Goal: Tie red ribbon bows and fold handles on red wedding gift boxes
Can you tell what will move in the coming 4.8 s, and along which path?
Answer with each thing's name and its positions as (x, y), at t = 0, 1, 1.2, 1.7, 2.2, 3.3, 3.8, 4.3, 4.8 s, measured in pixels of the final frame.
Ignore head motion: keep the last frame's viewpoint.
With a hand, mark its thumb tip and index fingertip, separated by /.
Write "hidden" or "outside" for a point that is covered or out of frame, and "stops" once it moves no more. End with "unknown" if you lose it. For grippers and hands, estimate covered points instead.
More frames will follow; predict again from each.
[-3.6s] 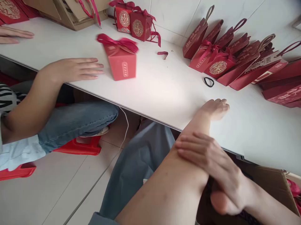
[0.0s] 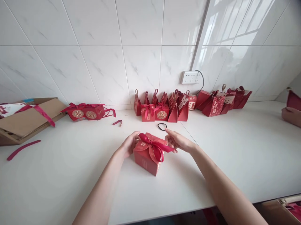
red gift box with ribbon bow: (149, 154) (158, 156) (157, 152) (156, 152) (155, 150) (157, 153) (163, 149) (158, 149) (153, 147)
left hand: (141, 130)/(139, 138) (146, 140)/(136, 147) (148, 137)/(147, 140) (148, 134)/(145, 139) (146, 135)/(144, 137) (148, 135)/(140, 143) (141, 132)/(134, 141) (149, 135)/(145, 139) (130, 130)/(125, 134)
right hand: (165, 125)/(169, 145) (169, 136)/(176, 142) (169, 135)/(176, 142) (170, 135)/(177, 142) (169, 136)/(176, 143) (170, 135)/(177, 141) (174, 132)/(182, 138) (172, 134)/(180, 140) (185, 128)/(193, 135)

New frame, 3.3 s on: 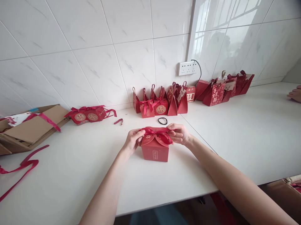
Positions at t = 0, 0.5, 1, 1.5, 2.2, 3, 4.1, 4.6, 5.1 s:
red gift box with ribbon bow: (156, 146) (160, 141) (156, 142) (152, 141) (154, 134) (155, 138) (156, 149) stops
left hand: (146, 130)/(139, 138) (139, 127)/(133, 137) (147, 130)/(144, 134) (128, 126)/(123, 131) (107, 132)/(105, 138) (150, 131)/(150, 127) (153, 137)/(152, 138) (151, 137)/(151, 140) (153, 137)/(155, 139)
right hand: (168, 128)/(175, 133) (171, 124)/(180, 129) (169, 126)/(178, 132) (182, 119)/(191, 125) (201, 112)/(205, 118) (158, 124)/(157, 126) (157, 135)/(159, 138) (158, 138)/(159, 139) (160, 137)/(159, 140)

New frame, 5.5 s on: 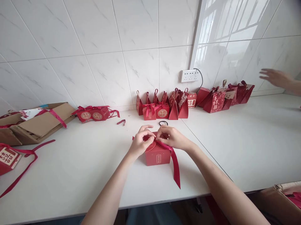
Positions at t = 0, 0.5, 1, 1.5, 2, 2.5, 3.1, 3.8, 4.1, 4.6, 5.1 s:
red gift box with ribbon bow: (157, 151) (158, 150) (158, 151) (158, 151) (158, 151) (159, 151) (156, 153) (146, 152) (139, 143) stops
left hand: (153, 137)/(155, 140) (153, 136)/(155, 139) (155, 138)/(156, 140) (155, 134)/(154, 138) (155, 135)/(154, 138) (151, 132)/(151, 136) (137, 128)/(136, 132) (138, 90)/(142, 106) (137, 106)/(141, 98) (127, 90)/(131, 95) (135, 88)/(136, 99)
right hand: (158, 139)/(159, 141) (157, 140)/(159, 141) (157, 137)/(159, 139) (158, 137)/(161, 140) (158, 137)/(161, 139) (159, 139)/(162, 138) (158, 142)/(162, 140) (151, 107)/(155, 116) (145, 92)/(142, 101) (141, 98)/(148, 104) (142, 102)/(151, 100)

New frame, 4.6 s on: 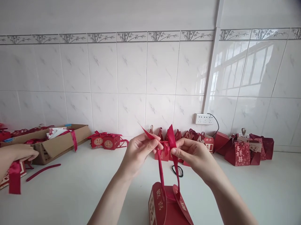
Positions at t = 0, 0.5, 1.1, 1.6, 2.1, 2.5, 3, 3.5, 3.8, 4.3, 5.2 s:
red gift box with ribbon bow: (168, 206) (172, 211) (175, 214) (175, 215) (172, 218) (169, 217) (182, 221) (178, 219) (172, 217) (170, 207) outside
left hand: (160, 139)/(160, 142) (168, 139)/(164, 147) (168, 140)/(168, 142) (178, 150)/(178, 153) (168, 140)/(169, 147) (176, 151)/(175, 156) (172, 150)/(172, 155) (169, 145)/(168, 148) (160, 145)/(157, 151) (136, 164)/(135, 167) outside
right hand: (170, 147)/(174, 152) (175, 156)/(180, 152) (176, 157)/(182, 155) (174, 155)/(180, 155) (176, 161)/(178, 166) (170, 167)/(176, 159) (171, 158)/(164, 156) (178, 146)/(173, 139) (191, 147)/(199, 127) outside/(253, 203) outside

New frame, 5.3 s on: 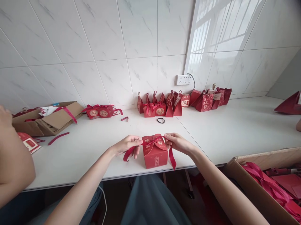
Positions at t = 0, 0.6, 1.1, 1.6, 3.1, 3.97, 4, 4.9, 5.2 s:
red gift box with ribbon bow: (155, 151) (155, 153) (156, 156) stops
left hand: (146, 142)/(138, 147) (143, 147)/(135, 153) (146, 147)/(142, 151) (146, 143)/(146, 147) (153, 139)/(156, 142) (155, 140)/(152, 142) (155, 140)/(152, 142) (147, 147)/(144, 148) (148, 145)/(143, 154)
right hand: (164, 135)/(170, 142) (169, 146)/(174, 151) (152, 140)/(149, 143) (155, 139)/(154, 135) (158, 141)/(160, 141) (158, 145)/(157, 145) (158, 145)/(157, 146) (172, 144)/(167, 145) (165, 139)/(173, 152)

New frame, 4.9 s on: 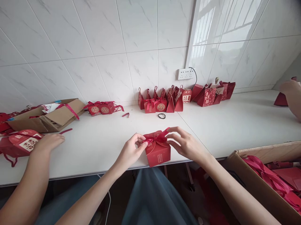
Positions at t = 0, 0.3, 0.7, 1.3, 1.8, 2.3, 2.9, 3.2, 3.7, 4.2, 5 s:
red gift box with ribbon bow: (157, 149) (157, 150) (157, 150) (158, 149) (158, 149) (152, 150) (150, 148) (153, 149) (159, 154) (156, 152) (158, 148)
left hand: (147, 141)/(145, 142) (149, 139)/(143, 148) (149, 142)/(142, 148) (146, 143)/(139, 149) (146, 142)/(145, 147) (134, 135)/(133, 134) (138, 135)/(139, 140) (141, 151)/(137, 159) (142, 164)/(142, 171) (151, 136)/(146, 144) (149, 137)/(146, 143)
right hand: (172, 138)/(167, 139) (165, 133)/(173, 146) (161, 143)/(170, 147) (168, 139)/(173, 145) (173, 140)/(171, 141) (176, 140)/(170, 146) (156, 162)/(159, 131) (159, 162)/(162, 132) (171, 168)/(165, 133) (147, 164)/(145, 151) (150, 158)/(148, 157)

